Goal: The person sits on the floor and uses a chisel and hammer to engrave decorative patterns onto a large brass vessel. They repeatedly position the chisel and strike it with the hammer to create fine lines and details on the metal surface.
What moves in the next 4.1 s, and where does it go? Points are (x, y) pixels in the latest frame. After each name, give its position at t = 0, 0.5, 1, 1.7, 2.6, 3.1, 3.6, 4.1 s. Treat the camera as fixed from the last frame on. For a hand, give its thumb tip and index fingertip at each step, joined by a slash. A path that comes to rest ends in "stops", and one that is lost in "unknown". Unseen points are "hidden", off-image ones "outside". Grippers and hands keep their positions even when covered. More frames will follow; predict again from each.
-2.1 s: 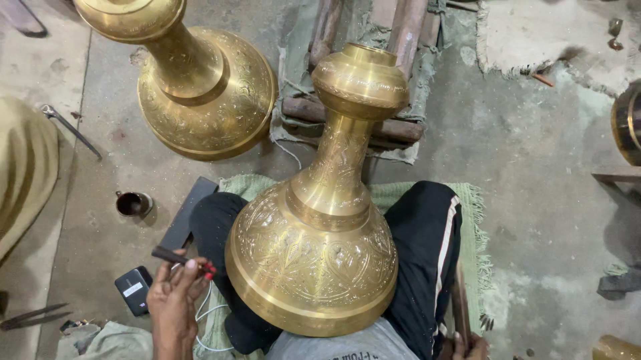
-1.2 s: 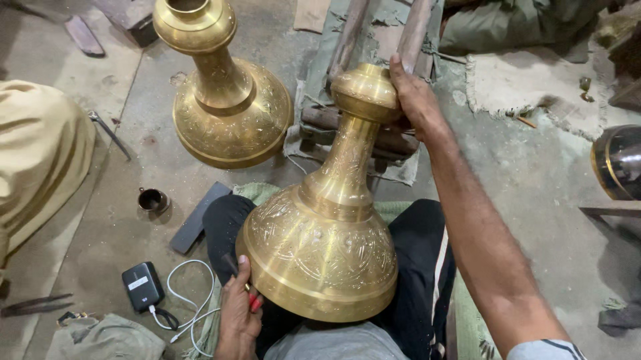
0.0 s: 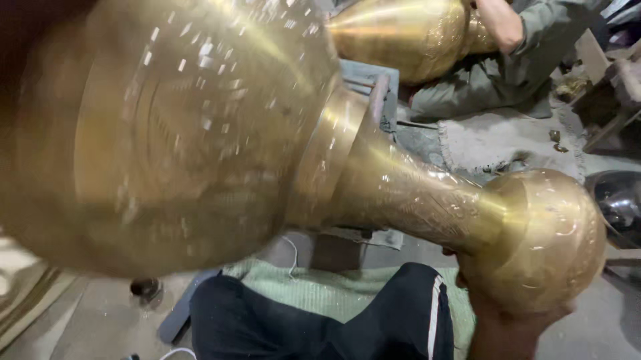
large engraved brass vase: (301, 150) (371, 62) (360, 78) (365, 53) (365, 144) (365, 140) (364, 160) (364, 158)
dark steel chisel: hidden hidden outside (329, 237) (317, 234) (310, 232) (262, 256) (260, 267)
cloth-covered wooden stand: (379, 100) (379, 100) (379, 100) (321, 124) (314, 205) (315, 198) (316, 210) (316, 210)
right hand: (512, 248)/(531, 223) (361, 216)/(414, 192) (326, 224)/(359, 189) (337, 182)/(355, 127) (359, 309)/(371, 264) (359, 316)/(377, 258) (362, 358)/(387, 285) (452, 330)/(480, 292)

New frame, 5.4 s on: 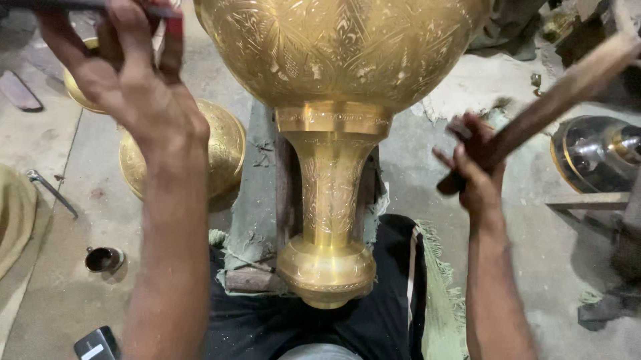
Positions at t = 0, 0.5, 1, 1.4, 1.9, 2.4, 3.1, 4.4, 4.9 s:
large engraved brass vase: (335, 114) (333, 122) (339, 113) (339, 113) (341, 94) (346, 90) (340, 98) (344, 103) (342, 105)
dark steel chisel: (110, 5) (139, 15) (162, 23) (255, 261) (254, 254) (274, 254) (314, 213) (233, 225) (271, 219)
wooden striking stick: (541, 112) (520, 25) (548, 92) (431, 347) outside stops
thin pale cord: (250, 264) (250, 264) (250, 264) (263, 255) (271, 249) (276, 244) (366, 263) (333, 236) (333, 236)
right hand: (455, 151)/(469, 118) (497, 8)/(499, 0) (488, 129)/(523, 92) (422, 324)/(447, 310) (343, 288)/(344, 221) (357, 282)/(355, 221) (363, 291)/(374, 236) (476, 202)/(475, 191) unknown

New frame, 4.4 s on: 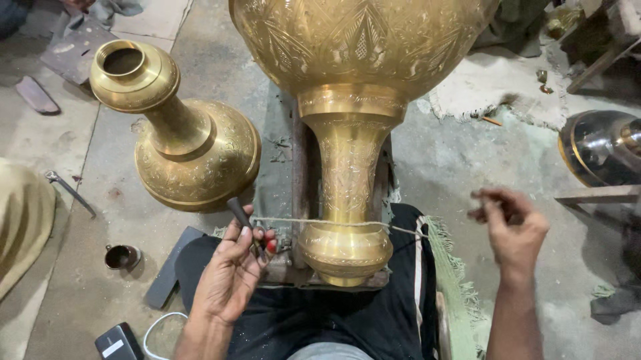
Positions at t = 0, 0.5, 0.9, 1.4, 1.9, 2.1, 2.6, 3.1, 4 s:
dark steel chisel: (245, 223) (283, 217) (278, 221) (279, 193) (344, 151) (365, 154) (363, 157) (366, 156) (372, 153)
wooden striking stick: (443, 326) (443, 326) (443, 326) (441, 327) (435, 324) (476, 287) (547, 165) (486, 112) (439, 134)
left hand: (245, 231)/(252, 211) (288, 231)/(286, 205) (286, 232)/(280, 205) (289, 208)/(283, 179) (346, 180)/(344, 135) (356, 176)/(367, 130) (353, 179)/(358, 134) (356, 178)/(361, 137) (363, 177)/(369, 133)

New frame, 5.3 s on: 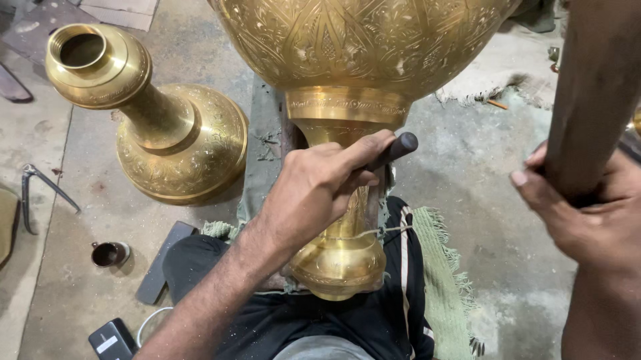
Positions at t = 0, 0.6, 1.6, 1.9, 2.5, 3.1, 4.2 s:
dark steel chisel: (391, 153) (391, 147) (400, 152) (399, 154) (399, 161) (408, 163) (408, 161)
wooden striking stick: (593, 90) (460, 132) (465, 139) (509, 128) (457, 149) (521, 136) (489, 152)
left hand: (375, 174)/(388, 134) (376, 171)/(390, 123) (380, 173)/(397, 131) (377, 171)/(398, 133) (380, 176)/(403, 146) stops
right hand: (517, 176)/(527, 174) (505, 191)/(512, 170) (495, 193)/(508, 183) (494, 194)/(507, 184) (500, 207)/(507, 191) (520, 204)/(530, 197) (506, 218)/(513, 204)

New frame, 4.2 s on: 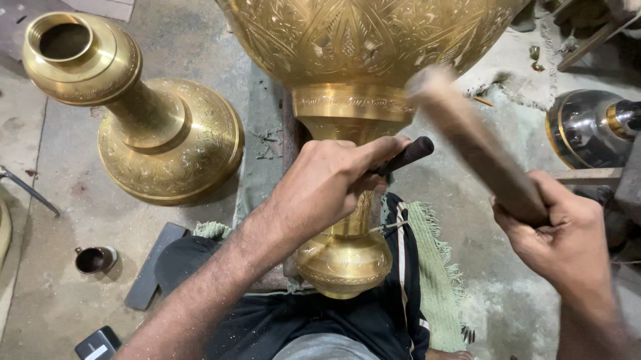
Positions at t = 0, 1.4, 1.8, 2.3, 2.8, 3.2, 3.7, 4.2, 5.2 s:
dark steel chisel: (405, 157) (408, 169) (407, 169) (405, 171) (405, 174) (403, 174) (402, 177) (407, 178) (410, 188)
wooden striking stick: (479, 148) (562, 150) (569, 150) (556, 178) (469, 163) (585, 163) (469, 172) (477, 165) (628, 182)
left hand: (378, 178)/(401, 142) (382, 186)/(407, 152) (382, 190)/(407, 153) (383, 195)/(406, 155) (386, 197)/(406, 156) (383, 198)/(406, 157) (385, 199)/(407, 160) (377, 198)/(408, 163) (374, 208)/(408, 170)
right hand: (495, 211)/(502, 197) (498, 214)/(510, 204) (503, 213)/(516, 205) (509, 215)/(526, 203) (511, 219)/(526, 209) (515, 221)/(534, 204) (513, 224)/(530, 208) (527, 231)/(535, 207) (528, 240)/(543, 227)

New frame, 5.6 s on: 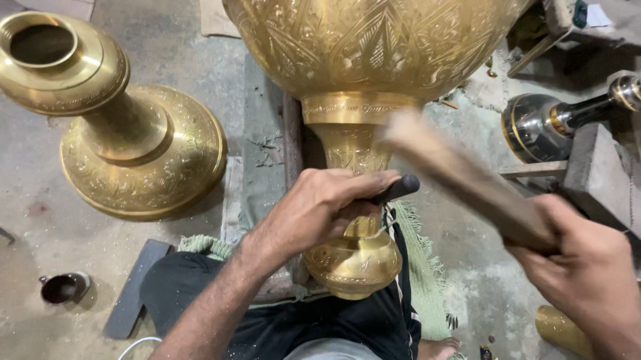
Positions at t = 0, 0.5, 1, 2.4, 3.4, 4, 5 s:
dark steel chisel: (396, 189) (395, 191) (393, 192) (375, 191) (328, 139) (321, 145) (326, 144)
wooden striking stick: (471, 183) (513, 173) (595, 171) (567, 150) (423, 121) (375, 120) (423, 95)
left hand: (370, 209)/(395, 174) (369, 211)/(398, 174) (357, 214)/(394, 175) (347, 211)/(377, 178) (318, 163)/(329, 118) (304, 167)/(328, 115) (315, 172)/(324, 125)
right hand: (504, 235)/(521, 222) (508, 236)/(523, 220) (512, 239)/(523, 221) (494, 226)/(508, 204) (437, 183)/(446, 158) (433, 147)/(434, 136) (426, 146)/(430, 140)

